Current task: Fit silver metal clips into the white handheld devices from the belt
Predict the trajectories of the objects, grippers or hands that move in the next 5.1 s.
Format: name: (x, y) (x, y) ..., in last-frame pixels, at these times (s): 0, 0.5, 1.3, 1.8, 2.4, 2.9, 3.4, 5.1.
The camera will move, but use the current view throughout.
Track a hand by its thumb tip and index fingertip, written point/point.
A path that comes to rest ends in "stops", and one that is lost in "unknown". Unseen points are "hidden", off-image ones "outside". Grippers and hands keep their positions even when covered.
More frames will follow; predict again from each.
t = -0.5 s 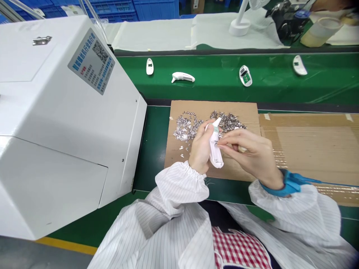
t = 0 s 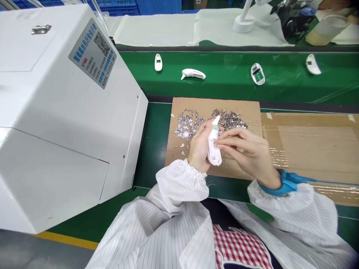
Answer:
white handheld thermometer shell: (214, 143) (172, 137) (195, 150) (201, 151) (215, 162) (215, 160) (215, 161) (244, 50)
white handheld thermometer shell: (194, 73) (194, 73) (194, 73) (194, 73) (194, 73) (194, 73) (194, 73) (272, 61)
screwdriver with pale yellow handle: hidden hidden (218, 145) (219, 146) (251, 151) (233, 155) (242, 153) hidden
left hand: (210, 122)/(218, 121) (167, 124)/(175, 118) (193, 133)/(201, 132) (200, 134)/(206, 132) (212, 148)/(214, 150) (217, 146)/(215, 149) (213, 148)/(213, 150) (269, 69)/(270, 54)
right hand: (220, 145)/(215, 144) (200, 153)/(199, 154) (203, 147)/(205, 148) (206, 149)/(206, 151) unknown

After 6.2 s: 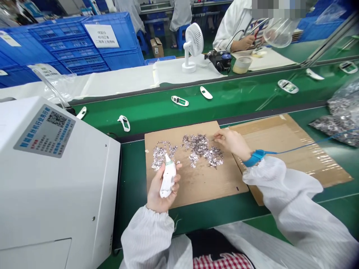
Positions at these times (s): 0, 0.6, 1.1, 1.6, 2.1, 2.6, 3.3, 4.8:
white handheld thermometer shell: (168, 177) (169, 182) (182, 179) (186, 179) (188, 181) (185, 184) (151, 177) (181, 184)
left hand: (166, 165)/(174, 161) (170, 166)/(178, 163) (181, 161)/(187, 158) (183, 157)/(186, 150) (185, 158)/(187, 151) (183, 160)/(186, 154) (148, 160)/(156, 154) (180, 167)/(185, 165)
right hand: (217, 138)/(215, 138) (220, 143)/(218, 144) (210, 146)/(210, 148) (197, 170)/(197, 171) (201, 176)/(198, 176) (198, 180)/(193, 177) (189, 173)/(187, 173) (183, 174)/(183, 178)

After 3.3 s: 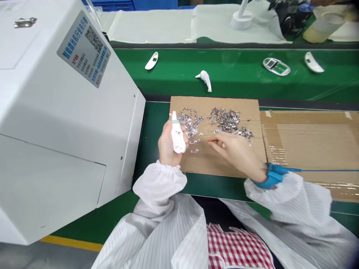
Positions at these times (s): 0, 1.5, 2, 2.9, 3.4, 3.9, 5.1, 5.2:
white handheld thermometer shell: (178, 134) (203, 151) (215, 157) (214, 157) (216, 156) (179, 58) (222, 49) (222, 49)
white handheld thermometer shell: (205, 79) (205, 79) (205, 79) (205, 79) (205, 79) (274, 80) (194, 142) (198, 143)
screwdriver with pale yellow handle: hidden hidden (236, 145) (239, 146) (245, 140) hidden hidden (263, 128)
left hand: (174, 120)/(181, 117) (202, 137)/(207, 137) (210, 145)/(212, 146) (211, 145)/(211, 147) (214, 142)/(213, 142) (186, 63)/(176, 55) (201, 120)/(202, 122) (200, 120)/(204, 123)
right hand: (211, 144)/(208, 145) (209, 142)/(208, 146) (303, 110)/(262, 142) (307, 106)/(262, 141) (312, 87)/(279, 125) (275, 80)/(277, 83) (248, 118)/(244, 117) (243, 123)/(236, 121)

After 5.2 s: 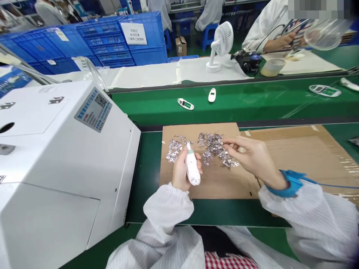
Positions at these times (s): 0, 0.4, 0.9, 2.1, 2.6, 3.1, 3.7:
white handheld thermometer shell: (192, 166) (198, 168) (199, 169) (173, 174) (183, 179) (195, 184) (198, 184)
screwdriver with pale yellow handle: (241, 149) (224, 164) hidden (210, 170) (206, 167) (224, 172) (199, 178)
left hand: (188, 147)/(192, 149) (195, 145)/(197, 150) (194, 146)/(197, 150) (174, 153)/(181, 157) (187, 153)/(192, 158) (198, 164)/(200, 166) (202, 167)/(202, 170)
right hand: (225, 146)/(219, 144) (207, 164)/(202, 162) (206, 170)/(197, 167) (188, 163)/(189, 163) (189, 170)/(191, 172) (247, 133)/(248, 160) (218, 153)/(223, 181)

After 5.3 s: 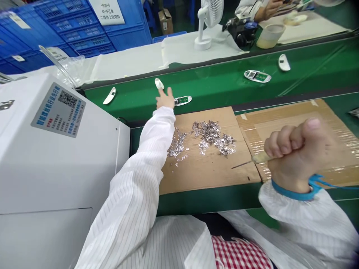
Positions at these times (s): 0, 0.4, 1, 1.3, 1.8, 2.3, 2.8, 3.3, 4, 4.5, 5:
white handheld thermometer shell: (159, 84) (248, 74) stops
white handheld thermometer shell: (182, 100) (183, 96) (160, 149) (174, 161) (183, 164) (182, 167) (178, 171) (185, 171) (191, 175) (192, 177) (191, 179)
screwdriver with pale yellow handle: (260, 158) (250, 163) hidden hidden hidden hidden hidden hidden (219, 172) (199, 173) (198, 174)
left hand: (170, 87)/(163, 90) (187, 95)/(178, 84) (161, 134)/(158, 129) (169, 145)/(176, 141) (175, 144)/(186, 143) (179, 148)/(187, 149) (177, 150)/(183, 148) (185, 146)/(193, 150) (192, 154)/(196, 156) (195, 157)/(197, 156) (195, 157)/(196, 158)
right hand: (304, 120)/(300, 151) (263, 127)/(270, 153) (191, 148)/(190, 150) (188, 148)/(188, 150) (185, 157)/(188, 159) (195, 142)/(193, 143) (204, 134)/(202, 135) (198, 160)/(194, 162) (252, 142)/(244, 168) (226, 144)/(216, 169) (218, 140)/(206, 164)

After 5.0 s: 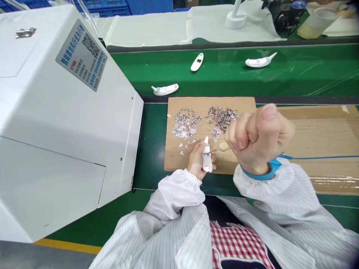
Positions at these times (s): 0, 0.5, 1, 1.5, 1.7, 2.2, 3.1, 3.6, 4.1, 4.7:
white handheld thermometer shell: (207, 155) (207, 155) (197, 140) (168, 54) (180, 46) stops
white handheld thermometer shell: (165, 90) (165, 90) (165, 90) (165, 90) (165, 90) (222, 60) (192, 146) (200, 151) (187, 146) (163, 145)
screwdriver with pale yellow handle: (224, 146) (219, 148) (260, 136) hidden hidden hidden (230, 138) (224, 147) hidden hidden
left hand: (206, 141)/(206, 143) (207, 144)/(207, 143) (200, 127)/(200, 127) (165, 61)/(157, 62) (189, 74)/(174, 79) (201, 73)/(197, 74) (195, 133)/(200, 132) (201, 126)/(206, 127) (185, 124)/(192, 125) (162, 131)/(166, 130)
right hand: (265, 106)/(233, 139) (259, 121)/(244, 154) outside/(314, 135) (213, 115)/(210, 116) (205, 115)/(207, 116) (214, 120)/(212, 120) (207, 138)/(206, 134) (203, 149)/(200, 150) (209, 146)/(200, 141) (189, 143)/(188, 147)

